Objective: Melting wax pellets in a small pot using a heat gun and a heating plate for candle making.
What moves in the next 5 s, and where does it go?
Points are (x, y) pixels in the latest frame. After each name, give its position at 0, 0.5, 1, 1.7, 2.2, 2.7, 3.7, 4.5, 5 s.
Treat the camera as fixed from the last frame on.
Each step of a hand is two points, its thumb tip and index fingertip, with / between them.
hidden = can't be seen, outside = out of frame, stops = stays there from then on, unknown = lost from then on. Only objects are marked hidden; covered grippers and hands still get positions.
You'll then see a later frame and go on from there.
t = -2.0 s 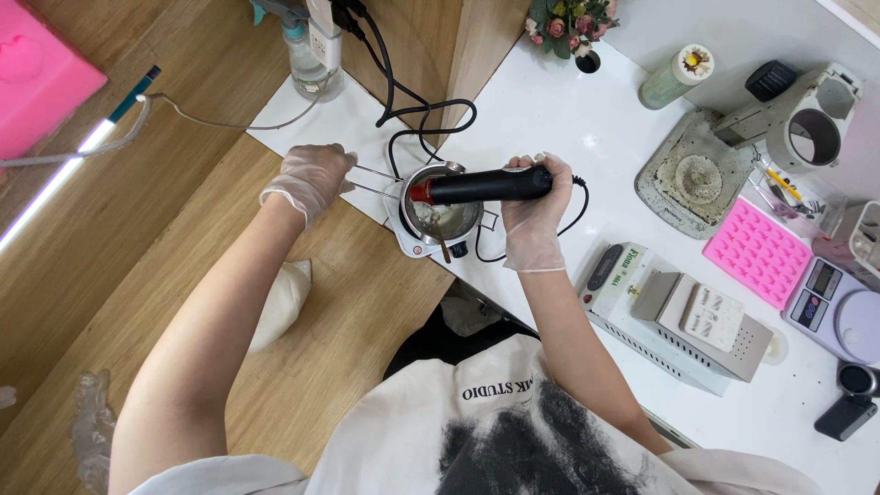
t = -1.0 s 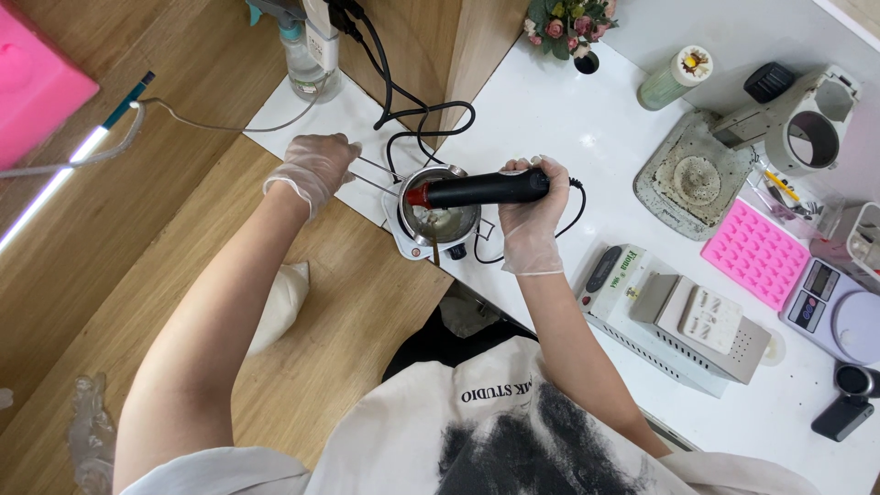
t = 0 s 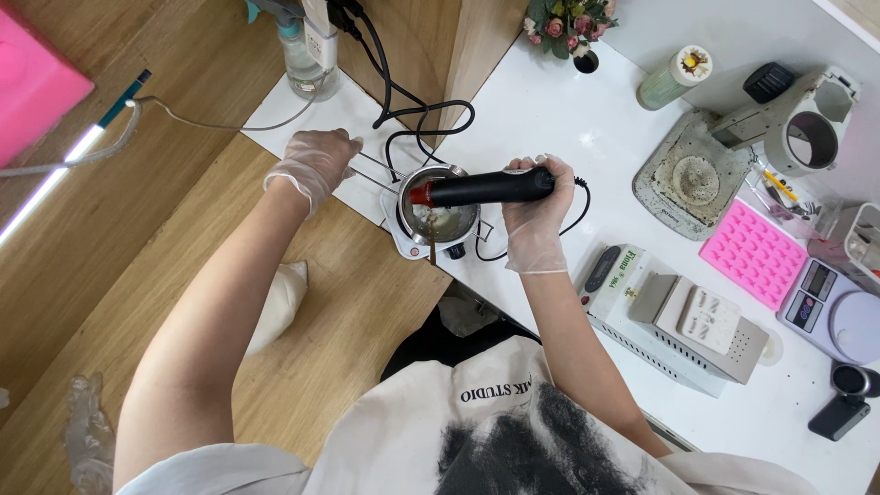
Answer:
left hand: (345, 170)/(351, 150) (345, 156)/(362, 129) (353, 146)/(371, 126) (355, 143)/(373, 123) (352, 143)/(373, 125) (353, 144)/(366, 131) (353, 157)/(375, 140) (373, 160)/(393, 149) (382, 161)/(389, 153)
right hand: (553, 158)/(545, 164) (543, 149)/(535, 154) (540, 133)/(535, 139) (537, 139)/(530, 144) (546, 141)/(536, 147) (544, 150)/(534, 154) (548, 161)/(538, 166) (548, 161)/(538, 165) (550, 153)/(539, 159)

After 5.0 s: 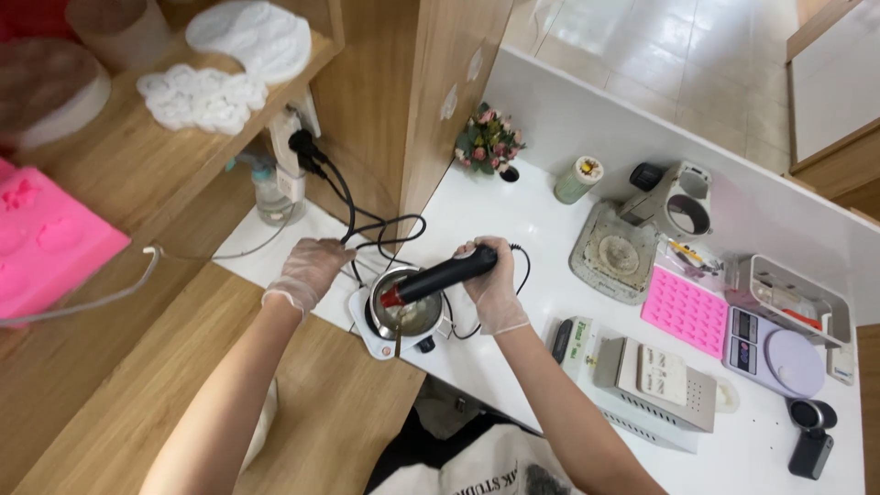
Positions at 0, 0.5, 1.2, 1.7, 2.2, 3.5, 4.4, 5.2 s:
black heat gun with red nozzle: (440, 276) (436, 272) (475, 265) (475, 279) (465, 301) (457, 267) (452, 277) (450, 281)
left hand: (342, 261)/(348, 254) (332, 258)/(343, 250) (366, 375)/(355, 381) (425, 357)/(442, 370) (451, 342)/(470, 345) (469, 324)/(467, 321) (474, 333)/(476, 324) (474, 333)/(477, 326)
right hand: (488, 238)/(479, 244) (482, 234)/(476, 240) (533, 242)/(524, 244) (542, 259)/(527, 267) (529, 272)/(497, 277) (521, 246)/(493, 261) (516, 253)/(485, 267) (512, 256)/(481, 269)

